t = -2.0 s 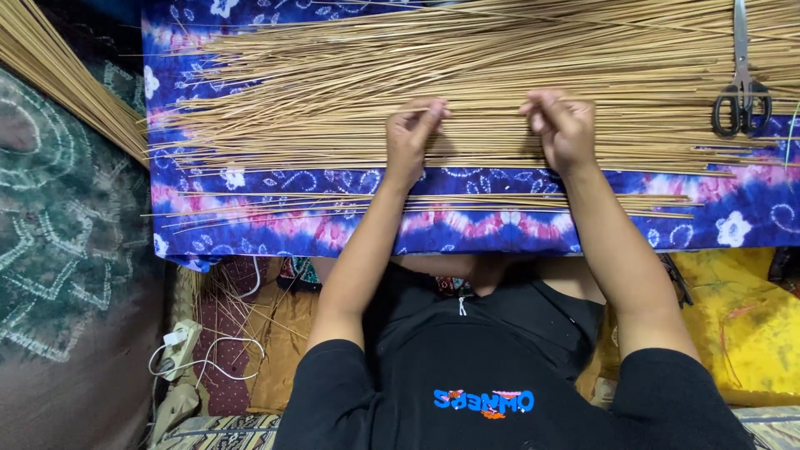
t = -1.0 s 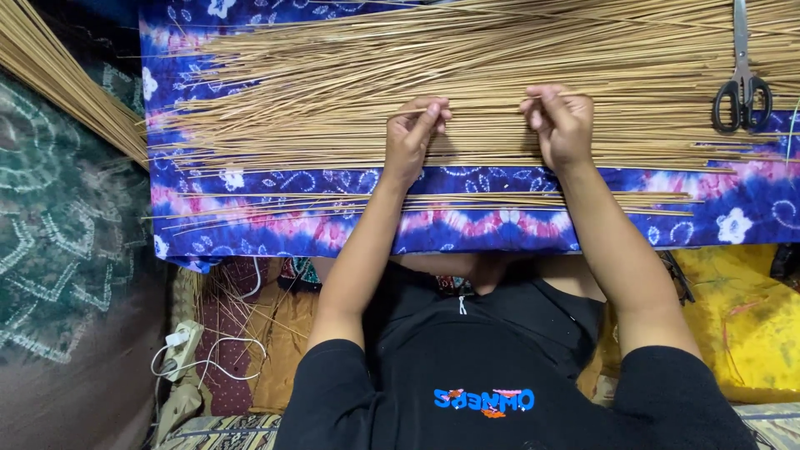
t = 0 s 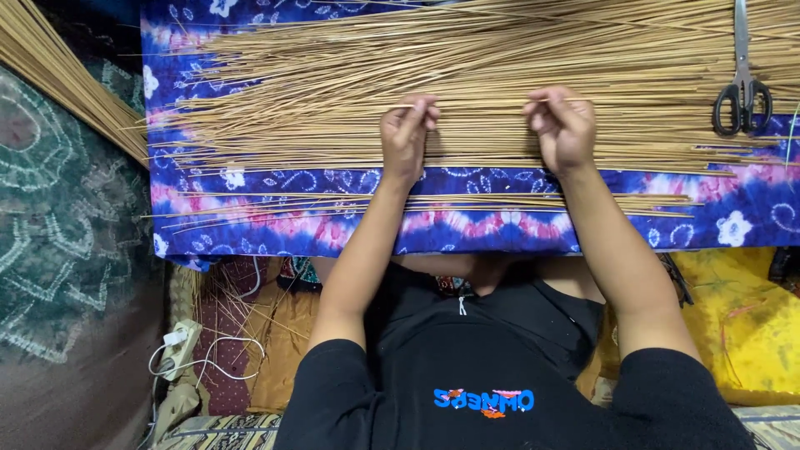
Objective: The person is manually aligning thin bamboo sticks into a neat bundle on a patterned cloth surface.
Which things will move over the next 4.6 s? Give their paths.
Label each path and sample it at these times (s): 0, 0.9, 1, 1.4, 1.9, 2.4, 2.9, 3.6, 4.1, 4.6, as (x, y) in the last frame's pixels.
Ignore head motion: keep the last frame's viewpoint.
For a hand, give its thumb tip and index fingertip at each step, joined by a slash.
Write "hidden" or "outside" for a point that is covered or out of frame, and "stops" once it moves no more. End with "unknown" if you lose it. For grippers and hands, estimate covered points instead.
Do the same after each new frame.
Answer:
left hand: (423, 105)/(430, 99) (429, 109)/(428, 124) (427, 109)/(428, 127) (437, 108)/(438, 131) (417, 108)/(424, 125) (403, 103)/(415, 122) (416, 106)/(421, 122) (409, 103)/(419, 118) (403, 100)/(413, 110) (423, 104)/(429, 131)
right hand: (552, 93)/(536, 94) (558, 87)/(553, 97) (541, 98)/(540, 107) (534, 99)/(520, 101) (555, 92)/(540, 93) (586, 82)/(569, 86) (575, 86)/(562, 89) (587, 78)/(563, 85) (598, 74)/(575, 77) (567, 81)/(551, 98)

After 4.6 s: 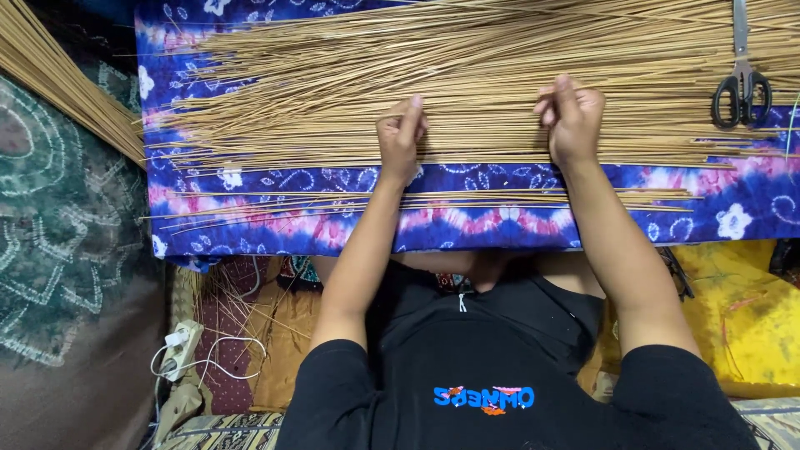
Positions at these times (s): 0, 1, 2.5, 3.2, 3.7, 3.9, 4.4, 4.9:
left hand: (418, 102)/(424, 129) (419, 105)/(421, 120) (425, 105)/(425, 137) (437, 115)/(441, 140) (437, 113)/(445, 134) (413, 104)/(424, 125) (385, 97)/(406, 110) (399, 101)/(413, 113)
right hand: (562, 77)/(546, 94) (548, 92)/(541, 87) (552, 91)/(541, 90) (534, 100)/(516, 104) (538, 95)/(516, 102) (570, 83)/(550, 88) (576, 78)/(564, 83) (557, 85)/(543, 88)

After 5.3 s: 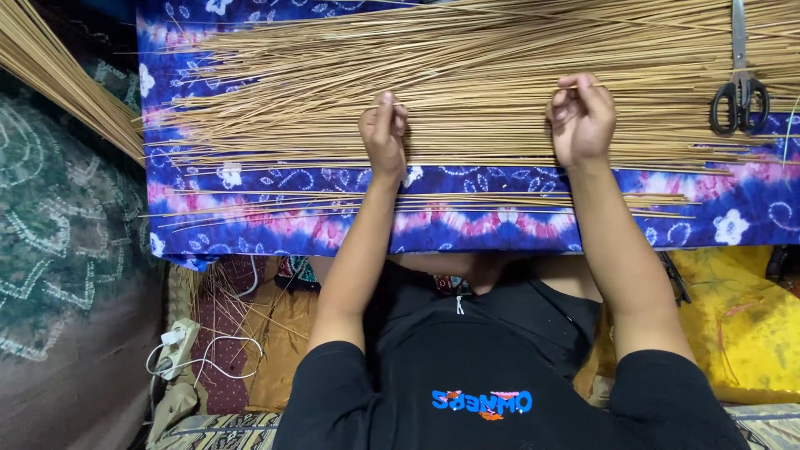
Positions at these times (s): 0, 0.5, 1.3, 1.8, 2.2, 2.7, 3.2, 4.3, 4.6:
thin bamboo stick: (429, 101) (429, 103) (427, 99) (432, 107) (434, 113) (429, 108) (421, 107) (470, 191) (467, 189)
left hand: (388, 99)/(403, 116) (404, 100)/(410, 110) (374, 99)/(387, 105) (424, 104)/(430, 104) (436, 106)/(442, 114) (415, 99)/(426, 103) (398, 97)/(413, 100) (435, 205)/(430, 186) (450, 189)/(454, 190)
right hand: (584, 78)/(568, 79) (575, 77)/(557, 80) (601, 71)/(582, 72) (559, 83)/(546, 84) (540, 94)/(525, 98) (557, 88)/(538, 91) (505, 129)/(498, 137) (561, 191)/(553, 182) (551, 190)/(550, 188)

